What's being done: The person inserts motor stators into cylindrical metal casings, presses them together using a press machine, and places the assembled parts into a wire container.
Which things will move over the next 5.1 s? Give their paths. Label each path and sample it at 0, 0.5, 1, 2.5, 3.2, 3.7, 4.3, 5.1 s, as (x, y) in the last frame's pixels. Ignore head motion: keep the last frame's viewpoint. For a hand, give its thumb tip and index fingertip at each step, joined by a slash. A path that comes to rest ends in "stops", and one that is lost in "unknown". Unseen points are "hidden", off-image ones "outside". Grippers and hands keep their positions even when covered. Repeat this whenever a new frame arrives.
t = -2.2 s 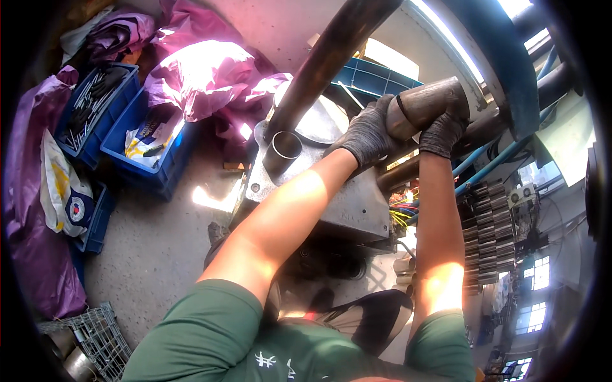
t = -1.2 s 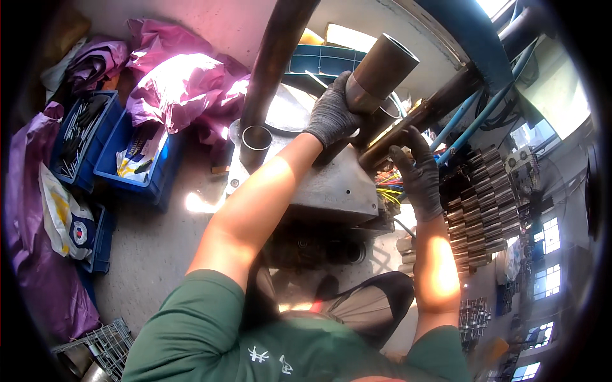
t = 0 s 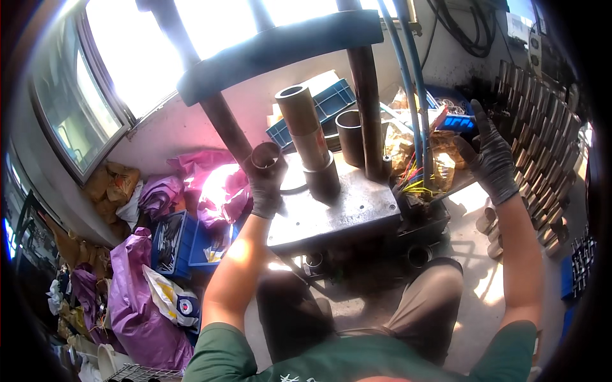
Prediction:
steel motor casing with red label: (303, 127) (303, 127) (303, 127) (306, 137) (306, 140) stops
small steel tube: (267, 160) (279, 71) (281, 74) (295, 94) (298, 102) (300, 105) stops
press lever with ball knob: (457, 188) (457, 207) (454, 233) (450, 236) (452, 236) (453, 214) (449, 223) (452, 234)
left hand: (280, 159)/(266, 151) (289, 74)/(282, 73) (301, 82)/(274, 84) (308, 100)/(288, 95) (312, 105)/(291, 100) (314, 110)/(292, 104) (314, 112)/(293, 106) (316, 115)/(294, 110)
right hand: (459, 138)/(468, 115) (476, 194)/(475, 187) (468, 277)/(474, 277) (465, 278)/(476, 283) (466, 276)/(477, 281) (483, 203)/(477, 194) (477, 256)/(468, 246) (466, 278)/(478, 281)

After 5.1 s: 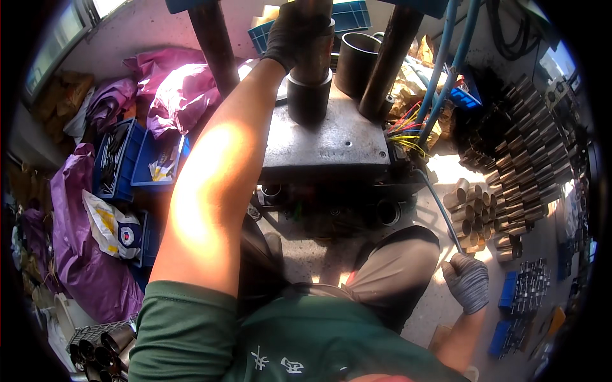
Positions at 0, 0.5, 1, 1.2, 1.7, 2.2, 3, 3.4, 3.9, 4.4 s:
steel motor casing with red label: (314, 53) (310, 55) (315, 55) (312, 53) (311, 52) (313, 54) (291, 34) (258, 118) (249, 112) (293, 125)
press lever with ball knob: (443, 212) (443, 211) (471, 162) (468, 146) (473, 145) (474, 155) (463, 191) (462, 206) stops
left hand: (333, 23)/(303, 10) (324, 33)/(304, 16) (328, 36)/(326, 33) (328, 40)/(325, 33) (323, 37)/(325, 28) (325, 44)/(326, 31) (294, 28)/(285, 14) (272, 115)/(259, 107) (264, 120)/(249, 116) (236, 101)/(272, 91)
right hand: (446, 264)/(455, 271) (445, 262)/(454, 268) (507, 116)/(507, 110) (491, 86)/(495, 82) (485, 82)/(496, 78) (501, 101)/(507, 99) (494, 195)/(506, 182) (366, 196)/(366, 173) (361, 211)/(358, 194) (354, 171)/(340, 168)

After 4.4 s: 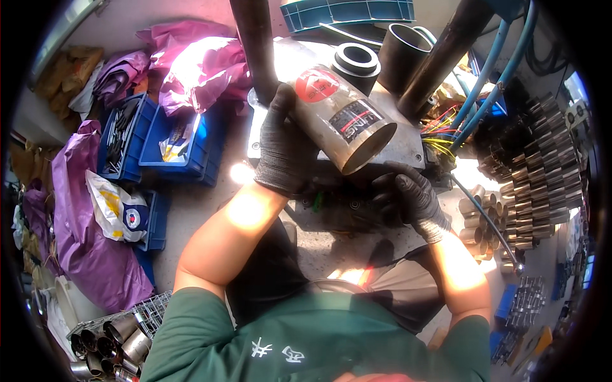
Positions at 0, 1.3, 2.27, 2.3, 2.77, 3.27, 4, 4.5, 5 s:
steel motor casing with red label: (341, 119) (371, 145) (400, 177) (401, 178) (418, 216) (420, 291) (452, 244) (471, 228) hidden
left hand: (278, 84)/(318, 77) (371, 145)/(368, 125) (393, 201)/(388, 142) (393, 201)/(390, 142) (384, 217)/(399, 187) (358, 210)/(370, 192) (335, 224)/(347, 210) (345, 223)/(358, 209) (366, 137)/(360, 125)
right hand: (395, 176)/(378, 169) (378, 190)/(416, 141) (419, 187)/(411, 156) (419, 187)/(411, 157) (430, 216)/(419, 199) (413, 290)/(410, 289) (443, 245)/(442, 242) (407, 240)/(407, 239) (405, 144)/(405, 123)

